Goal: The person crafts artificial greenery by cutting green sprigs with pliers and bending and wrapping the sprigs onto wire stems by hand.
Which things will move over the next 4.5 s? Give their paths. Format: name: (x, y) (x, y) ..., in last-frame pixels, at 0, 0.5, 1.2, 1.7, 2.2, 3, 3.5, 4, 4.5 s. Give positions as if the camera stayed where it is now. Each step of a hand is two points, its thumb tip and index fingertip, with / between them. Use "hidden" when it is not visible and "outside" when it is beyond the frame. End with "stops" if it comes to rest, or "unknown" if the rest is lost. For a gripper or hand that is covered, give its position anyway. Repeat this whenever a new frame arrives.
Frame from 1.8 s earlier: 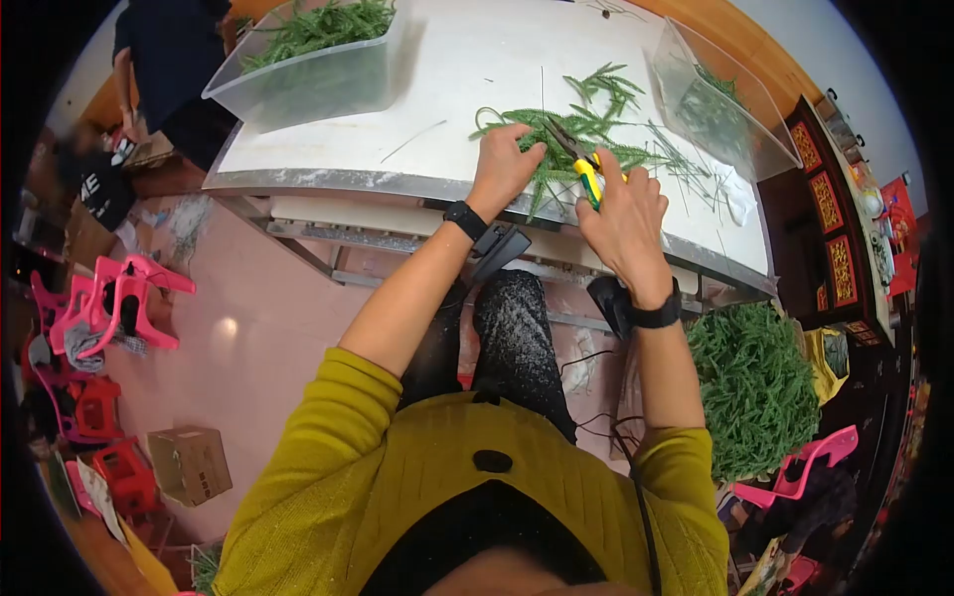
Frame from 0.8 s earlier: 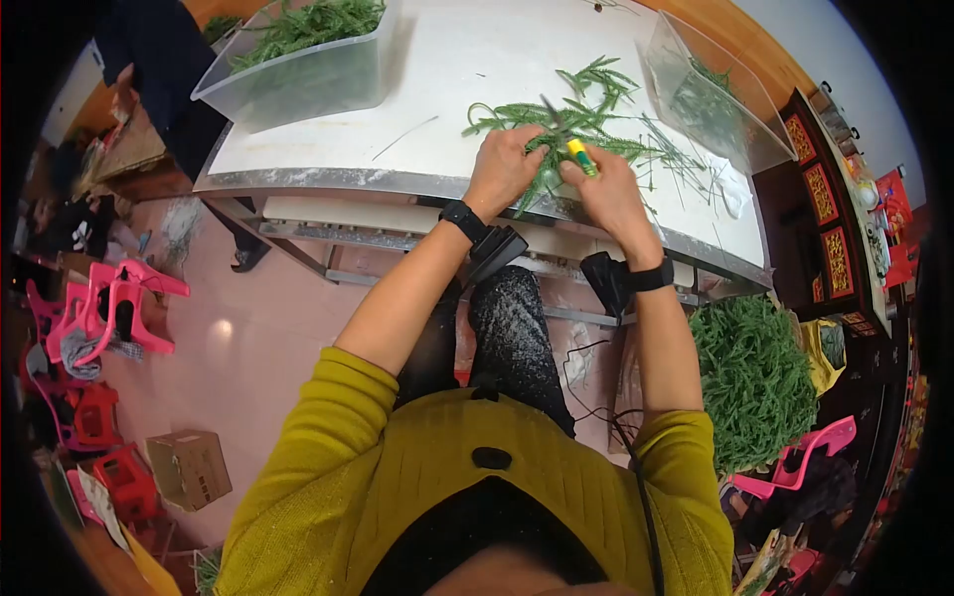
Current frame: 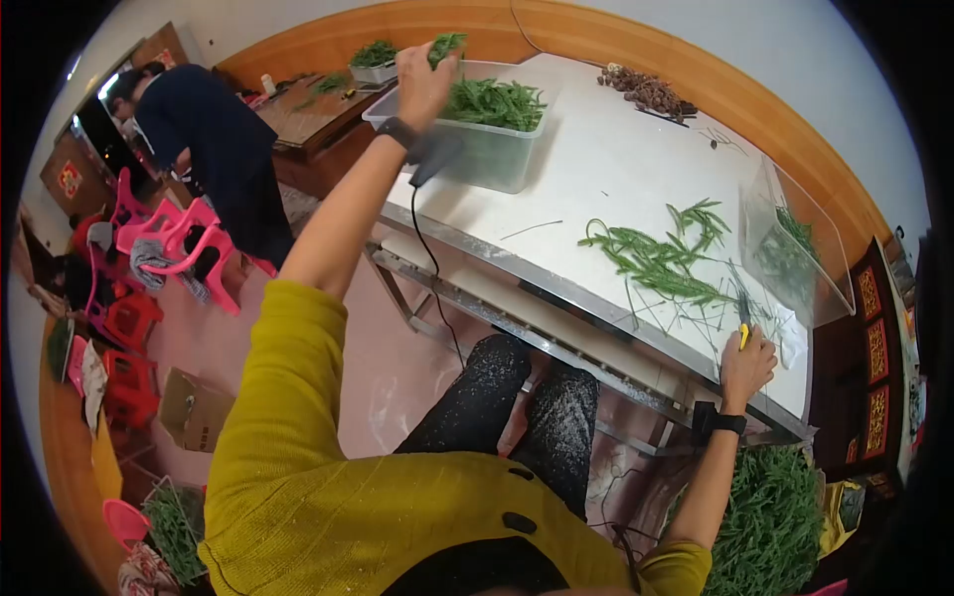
branching green sprig: hidden (428, 80) (430, 88) (463, 88) (591, 328) (625, 332) (593, 334) (592, 325) (595, 335)
left hand: (456, 62)/(433, 43) (411, 82)/(409, 93) (410, 84)/(416, 94) (437, 94)/(452, 103) (570, 323)/(583, 324) (561, 296)/(583, 291) (575, 326)/(582, 325) (573, 336)/(581, 332) (571, 329)/(578, 314)
right hand: (739, 336)/(759, 327) (740, 336)/(759, 328) (740, 337)/(759, 327) (743, 331)/(760, 323) (615, 332)/(615, 319) (639, 329)/(631, 326) (623, 335)/(617, 325) (613, 334)/(601, 319) (622, 340)/(613, 326)

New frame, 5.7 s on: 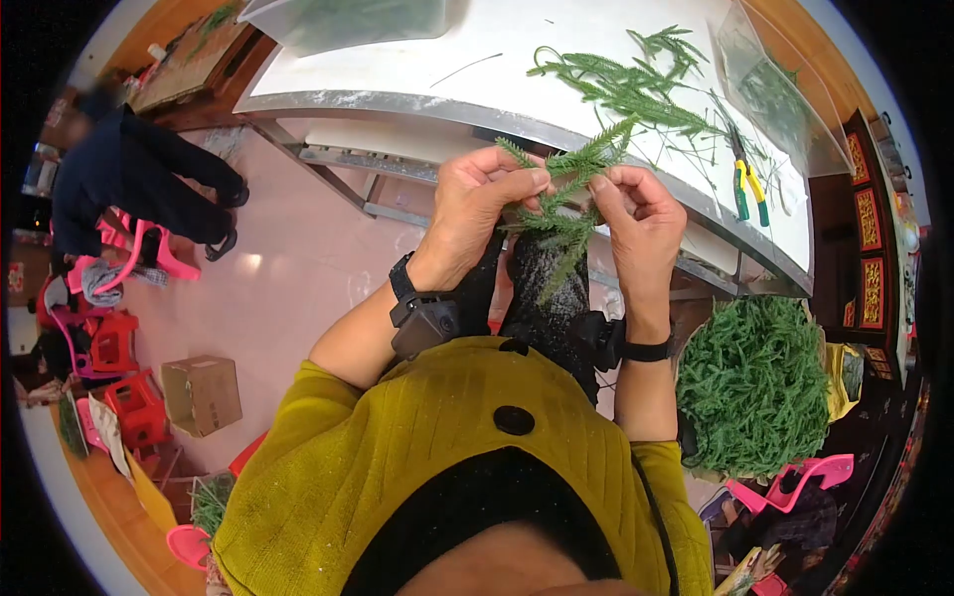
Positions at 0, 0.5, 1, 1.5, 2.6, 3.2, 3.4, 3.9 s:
branching green sprig: (566, 194) (552, 165) (549, 159) (489, 114) outside hidden hidden hidden
left hand: (538, 175)/(541, 172) (509, 150)/(515, 149) (507, 146)/(512, 124) (436, 101)/(442, 88) outside outside outside/(468, 1) (600, 47)/(594, 45)
right hand: (599, 179)/(596, 178) (595, 182)/(590, 160) (593, 177)/(587, 156) (680, 156)/(679, 143) (690, 150)/(689, 140) stops

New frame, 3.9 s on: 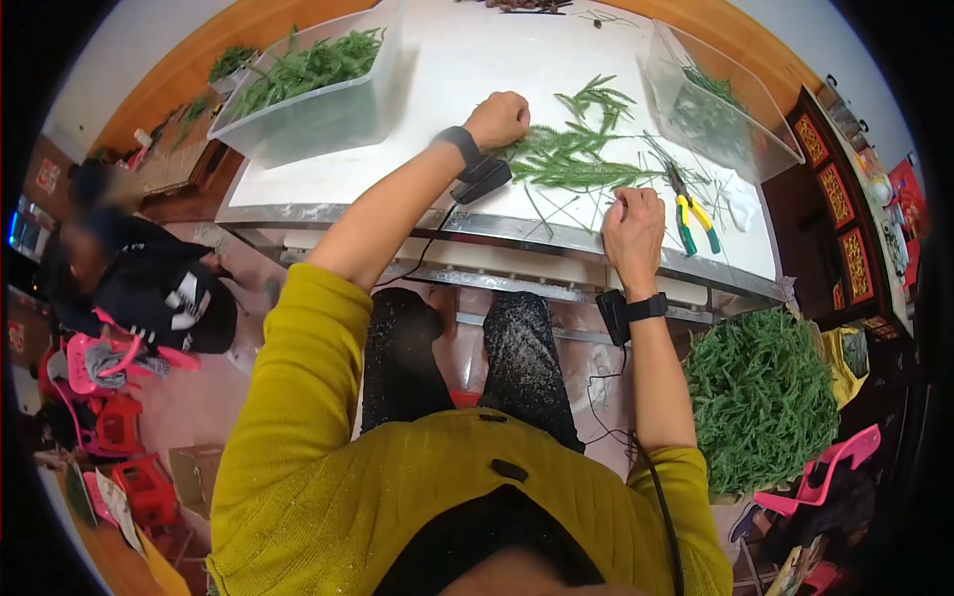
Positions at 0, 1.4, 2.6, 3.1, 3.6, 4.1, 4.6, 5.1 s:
long green sprig with wire: (563, 143) (577, 97) (504, 258) (523, 247) (511, 252) (478, 243) (497, 288) (511, 310)
left hand: (525, 124)/(520, 122) (425, 138)/(425, 129) (453, 230)/(457, 227) (454, 243)/(468, 216) (442, 246)/(449, 237) (400, 253)/(400, 239) (460, 274)/(461, 254) (473, 283)/(483, 294)
right hand: (622, 204)/(622, 194) (660, 84)/(644, 76) (538, 379)/(547, 366) (604, 337)/(600, 327) (593, 326)/(587, 306) (573, 257)/(562, 229) (487, 273)/(478, 257) (488, 290)/(501, 263)

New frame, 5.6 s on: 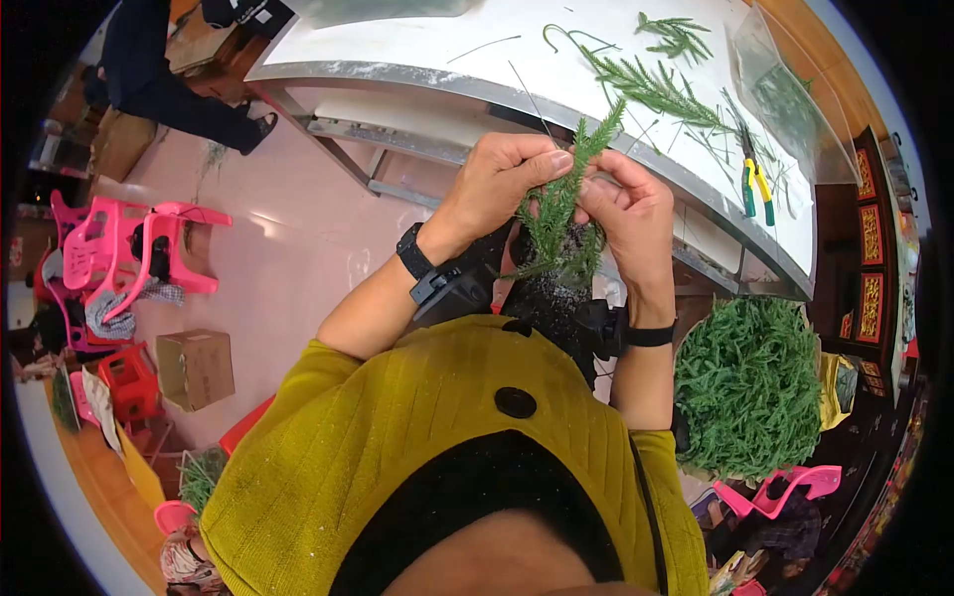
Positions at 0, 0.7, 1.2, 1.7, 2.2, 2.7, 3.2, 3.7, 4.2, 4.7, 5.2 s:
long green sprig with wire: (559, 216) (559, 245) (556, 255) (558, 251) (568, 237) (555, 251) (553, 256) (546, 260) (549, 263) (562, 257) (582, 253)
left hand: (567, 158)/(566, 184) (571, 176)/(578, 206) (571, 204)/(568, 223) (562, 217)/(549, 209) (561, 210)/(548, 210) (563, 203)/(570, 210) (577, 225)/(567, 229) (565, 245)/(545, 244) (572, 245)/(549, 246) (571, 251)/(548, 238) (600, 220)/(605, 196)
right hand: (573, 185)/(573, 160) (592, 213)/(582, 196) (584, 223)/(578, 207) (588, 218)/(597, 192) (579, 221)/(570, 212) (581, 220)/(582, 207) (590, 230)/(583, 209) (578, 253)/(571, 210) (571, 250)/(578, 212) (588, 256)/(593, 217) (609, 233)/(614, 221)

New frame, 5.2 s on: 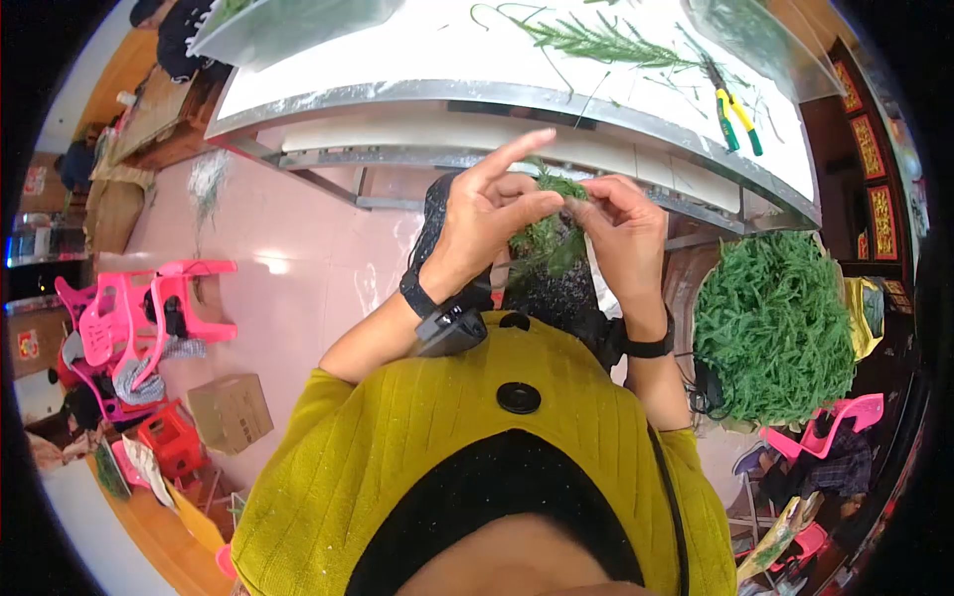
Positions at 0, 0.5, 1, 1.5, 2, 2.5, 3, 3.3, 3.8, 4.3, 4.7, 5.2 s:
yellow and green pliers: (726, 100) (726, 100) (726, 96) (734, 109) (665, 99) (667, 85) (658, 71) (651, 62) (652, 50) (653, 62) (653, 74) (654, 89)
long green sprig with wire: (547, 231) (574, 194) (602, 73) (589, 57) (600, 75) (636, 85) (631, 72) (623, 64) (622, 54) (608, 59) (623, 80) (619, 81)
left hand: (554, 193)/(557, 166) (573, 132)/(620, 139) (605, 27)/(647, 63) (583, 15)/(624, 46) (601, 22)/(620, 55) (638, 39)/(624, 67) (630, 33)/(615, 60) (629, 25)/(612, 44) (626, 20)/(610, 37) (612, 24)/(590, 53) (631, 43)/(607, 62) (626, 47)/(613, 70)
right hand: (574, 203)/(576, 189) (601, 160)/(605, 144) (723, 116)/(737, 96) (733, 173)/(733, 102) (669, 157)/(694, 83) (671, 127)/(689, 74) (661, 92)/(678, 58) (643, 75)/(656, 55) (650, 59)/(670, 37) (660, 87)/(669, 47) (646, 105)/(666, 60) (652, 119)/(675, 68)

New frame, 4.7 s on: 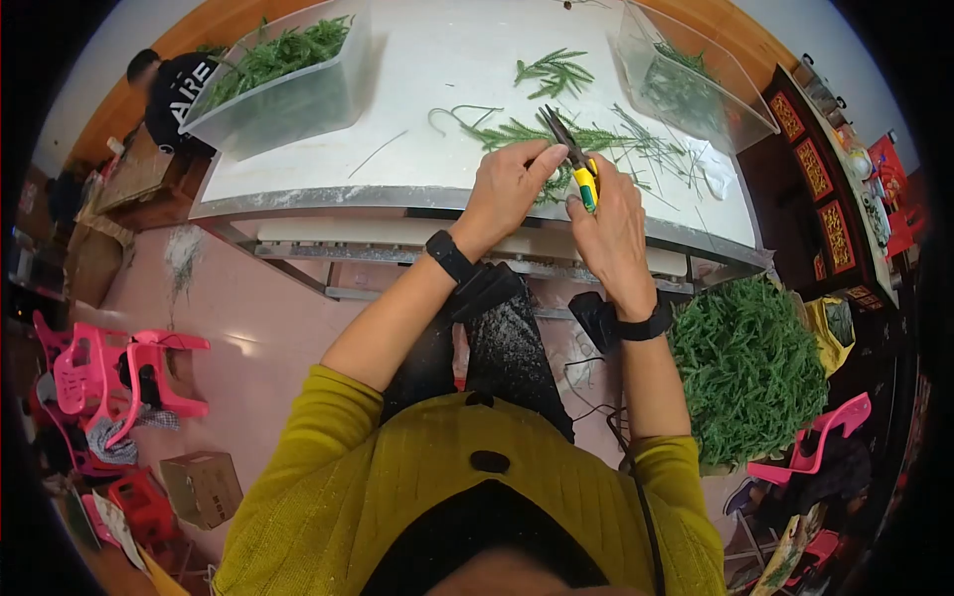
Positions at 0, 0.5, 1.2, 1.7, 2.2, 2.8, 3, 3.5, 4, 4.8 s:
yellow and green pliers: (583, 171) (584, 185) (617, 151) (638, 160) (640, 160) (646, 160) (649, 162) (658, 157) (655, 176) (655, 176)
long green sprig with wire: (555, 183) (551, 186) (522, 166) (256, 28) (318, 29) hidden hidden hidden hidden hidden
long green fir sprig: (529, 136) (529, 136) (529, 136) (529, 136) (529, 136) (529, 136) (529, 136) (559, 89) (566, 198) (480, 276)
left hand: (559, 149)/(541, 166) (555, 154)/(546, 174) (519, 130)/(532, 154) (259, 7)/(256, 8) (316, 41)/(313, 15) outside (543, 113)/(546, 95) (513, 111)/(512, 104) (407, 187)/(400, 158) (440, 242)/(436, 227)
right hand: (576, 203)/(594, 157) (582, 215)/(601, 164) (603, 163)/(617, 141) (637, 167)/(655, 155) (638, 164)/(655, 156) (642, 165)/(660, 160) (645, 167)/(662, 165) (650, 158)/(669, 147) (635, 226)/(627, 222) (607, 318)/(596, 292)

